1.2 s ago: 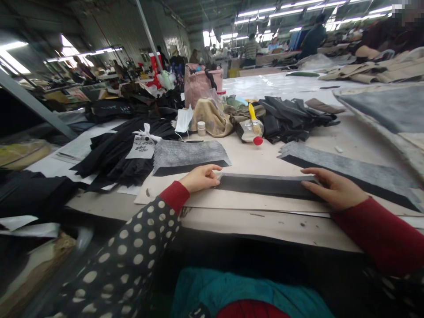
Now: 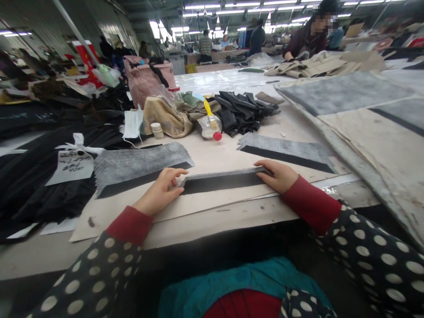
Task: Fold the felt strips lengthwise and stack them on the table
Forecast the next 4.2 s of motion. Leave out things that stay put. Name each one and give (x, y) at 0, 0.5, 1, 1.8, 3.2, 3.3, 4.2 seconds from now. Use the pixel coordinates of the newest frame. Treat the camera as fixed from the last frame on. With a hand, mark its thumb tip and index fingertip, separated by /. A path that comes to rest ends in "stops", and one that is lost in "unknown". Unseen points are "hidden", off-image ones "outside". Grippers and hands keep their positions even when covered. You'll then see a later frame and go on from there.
left hand: (183, 188)/(188, 174) (183, 192)/(190, 186) (200, 182)/(198, 184) (266, 180)/(267, 178) (264, 179)/(265, 178) (264, 178)/(265, 178) (265, 180)/(269, 180)
right hand: (260, 173)/(254, 166) (259, 172)/(254, 158) (269, 177)/(262, 176) (271, 169)/(270, 172) (277, 181)/(274, 183) (277, 182)/(274, 184) (273, 177)/(265, 172)

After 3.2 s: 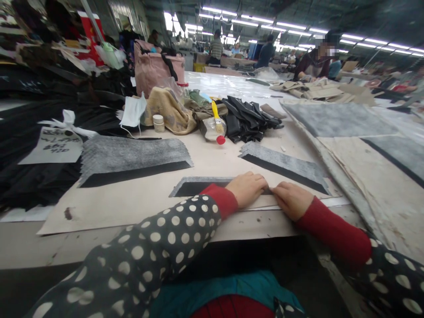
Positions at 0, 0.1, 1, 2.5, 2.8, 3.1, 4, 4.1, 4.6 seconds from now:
left hand: (263, 191)/(264, 190) (264, 190)/(264, 190) (265, 192)/(267, 192) (263, 192)/(266, 193) (264, 191)/(266, 194) (263, 191)/(265, 194) (253, 180)/(252, 177) (254, 182)/(252, 179) (249, 179)/(254, 179)
right hand: (275, 194)/(272, 196) (275, 196)/(271, 197) (272, 191)/(264, 184) (269, 184)/(261, 184) (268, 185)/(259, 181) (267, 186)/(256, 183) (269, 187)/(261, 185) (267, 184)/(262, 184) (263, 181)/(256, 179)

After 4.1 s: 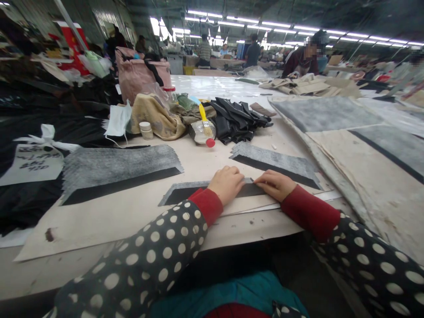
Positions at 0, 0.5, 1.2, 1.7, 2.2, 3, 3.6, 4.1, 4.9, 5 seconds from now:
black felt strip: (215, 190) (216, 191) (216, 191) (232, 190) (232, 189) (226, 189) (221, 190) (218, 192) (208, 192) (208, 191)
gray-backed black fabric strip: (215, 186) (216, 187) (216, 186) (235, 183) (234, 186) (226, 186) (221, 184) (217, 186) (205, 187) (205, 186)
left hand: (245, 183)/(243, 180) (240, 180)/(246, 180) (239, 185)/(247, 184) (233, 179)/(240, 178) (235, 181)/(239, 184) (222, 181)/(228, 183) (210, 180)/(218, 180) (209, 181)/(215, 181) (191, 184)/(197, 177) (187, 183)/(194, 176)
right hand: (259, 184)/(254, 184) (255, 181)/(248, 179) (252, 189)/(250, 188) (256, 184)/(250, 180) (252, 188)/(244, 185) (241, 187)/(232, 183) (230, 186)/(225, 181) (219, 187)/(223, 187) (208, 187)/(210, 189) (208, 187)/(209, 186)

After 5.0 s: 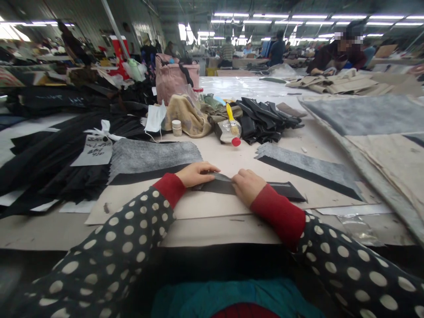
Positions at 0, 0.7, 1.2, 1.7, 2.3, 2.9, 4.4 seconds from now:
black felt strip: (233, 188) (235, 189) (239, 189) (267, 220) (260, 212) (261, 215) (265, 217)
gray-backed black fabric strip: (231, 183) (235, 186) (239, 184) (270, 218) (263, 211) (264, 213) (268, 215)
left hand: (215, 178)/(221, 173) (212, 179)/(220, 183) (214, 184)/(221, 172) (232, 179)/(239, 165) (230, 175)/(236, 161) (226, 170)/(231, 170) (235, 175)/(239, 171)
right hand: (234, 185)/(234, 184) (228, 185)/(225, 186) (246, 192)/(241, 182) (261, 197)/(253, 189) (241, 180)/(238, 171) (241, 173)/(235, 171) (247, 167)/(243, 166)

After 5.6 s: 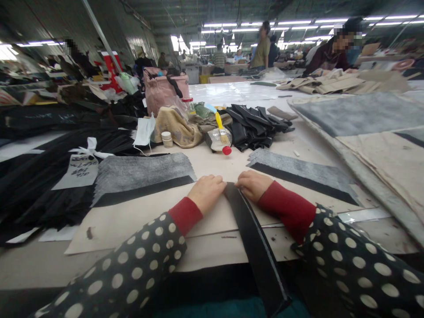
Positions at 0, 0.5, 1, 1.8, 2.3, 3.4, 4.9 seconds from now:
black felt strip: (252, 234) (256, 235) (253, 199) (261, 192) (264, 193) (266, 196) (277, 108)
gray-backed black fabric strip: (256, 233) (260, 233) (253, 198) (261, 190) (263, 190) (266, 193) (277, 108)
left hand: (223, 189)/(227, 188) (212, 177)/(215, 176) (218, 187)/(223, 186) (191, 155)/(194, 154) (218, 184)/(222, 184) (222, 191)/(220, 191) (202, 170)/(207, 161)
right hand: (243, 188)/(236, 190) (237, 199)/(242, 193) (235, 188)/(229, 189) (237, 189)/(225, 185) (236, 189)/(225, 186) (229, 192)/(231, 185) (267, 106)/(263, 110)

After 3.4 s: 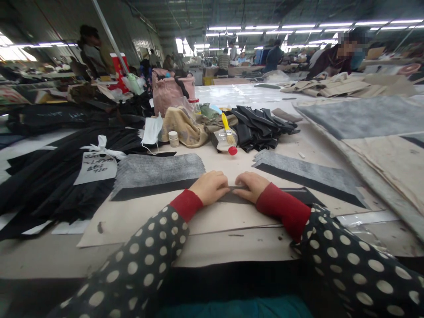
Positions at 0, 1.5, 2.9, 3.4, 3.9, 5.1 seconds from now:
black felt strip: (272, 195) (283, 109) hidden hidden hidden hidden
gray-backed black fabric strip: (272, 193) (283, 109) hidden hidden hidden hidden
gray-backed black fabric strip: hidden (292, 171) (302, 171) hidden hidden (252, 200)
left hand: (228, 190)/(225, 189) (208, 169)/(213, 160) (268, 174)/(269, 170) (267, 175)/(268, 170) (251, 185)/(254, 183) (189, 172)/(192, 173)
right hand: (234, 191)/(236, 185) (273, 107)/(269, 111) (285, 161)/(281, 162) unknown

